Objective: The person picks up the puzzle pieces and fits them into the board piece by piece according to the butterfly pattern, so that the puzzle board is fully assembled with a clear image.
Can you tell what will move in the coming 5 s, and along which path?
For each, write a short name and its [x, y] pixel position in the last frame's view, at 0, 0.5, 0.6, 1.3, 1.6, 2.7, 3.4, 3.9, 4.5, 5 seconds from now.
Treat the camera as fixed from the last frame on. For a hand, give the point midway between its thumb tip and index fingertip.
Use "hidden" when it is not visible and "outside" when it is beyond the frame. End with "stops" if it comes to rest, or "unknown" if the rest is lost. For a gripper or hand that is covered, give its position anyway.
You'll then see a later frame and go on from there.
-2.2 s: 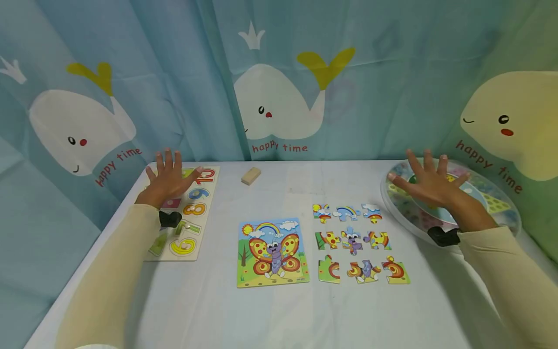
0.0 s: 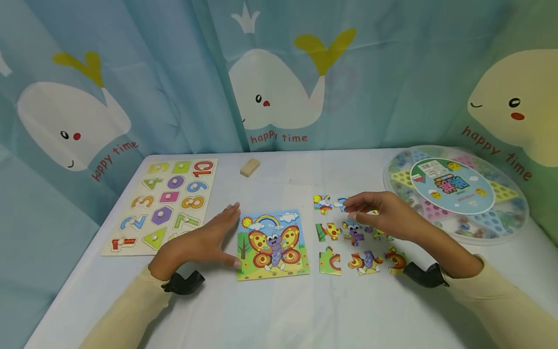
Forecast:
green grass and wing corner puzzle piece: [330, 263] [330, 263] [330, 263] [330, 263] [328, 263] [328, 263] [327, 262] [309, 262] [285, 261] [265, 258]
right hand: [358, 212] [353, 234] [350, 238] [336, 253] [335, 254] [338, 260] [334, 250] [319, 250] [292, 249] [274, 247]

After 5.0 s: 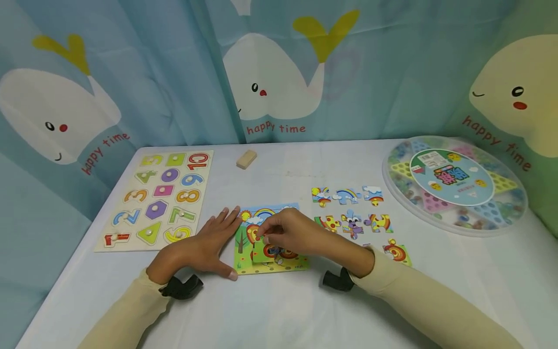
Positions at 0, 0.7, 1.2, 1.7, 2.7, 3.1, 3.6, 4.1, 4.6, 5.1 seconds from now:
green grass and wing corner puzzle piece: [263, 252] [254, 252] [250, 256] stops
right hand: [273, 240] [262, 239] [255, 245] [258, 243] [256, 245] [260, 243] [275, 237] [299, 224] [334, 225] [358, 229]

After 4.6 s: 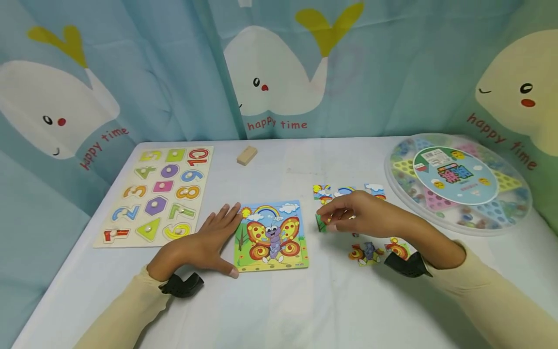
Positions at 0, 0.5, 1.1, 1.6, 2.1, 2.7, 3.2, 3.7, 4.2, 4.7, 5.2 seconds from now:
purple butterfly body puzzle piece: [366, 253] [366, 253] [366, 253] [366, 252] [365, 252] [364, 254] [365, 258] [359, 252] [337, 246] [319, 245] [304, 246]
right hand: [335, 223] [360, 228] [375, 241] [372, 251] [369, 253] [370, 257] [371, 251] [363, 242] [343, 240] [325, 235] [312, 238]

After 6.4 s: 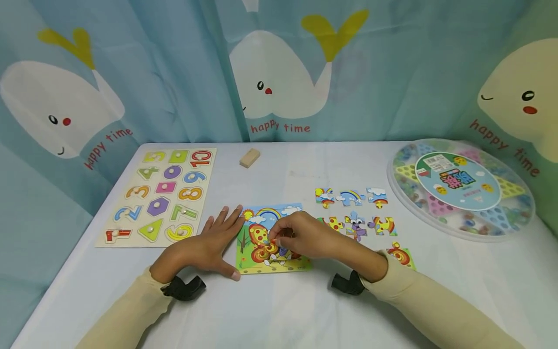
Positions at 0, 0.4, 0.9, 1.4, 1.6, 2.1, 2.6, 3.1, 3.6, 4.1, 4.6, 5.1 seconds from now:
right hand: [284, 244] [276, 249] [275, 249] [275, 250] [275, 249] [276, 255] [277, 256] [281, 251] [305, 236] [329, 242] [366, 238] [404, 240]

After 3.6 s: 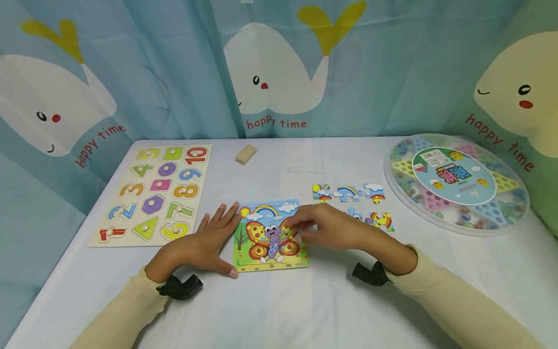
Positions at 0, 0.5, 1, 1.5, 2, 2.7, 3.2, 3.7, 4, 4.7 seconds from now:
right hand: [303, 233] [327, 238] [364, 234] [401, 236] [407, 239] [408, 244] [403, 251] [402, 253] [404, 247] [409, 250]

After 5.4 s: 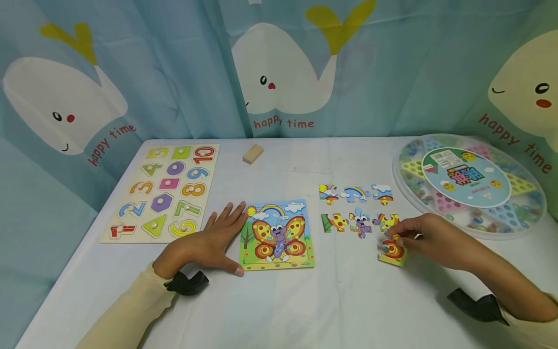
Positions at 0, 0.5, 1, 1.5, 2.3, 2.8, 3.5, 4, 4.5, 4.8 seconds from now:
red wing corner puzzle piece: [392, 251] [377, 245] [364, 241] [350, 245] [322, 246] [312, 247] [299, 247] stops
right hand: [402, 241] [388, 234] [375, 230] [360, 233] [334, 236] [324, 235] [309, 235] [305, 239] stops

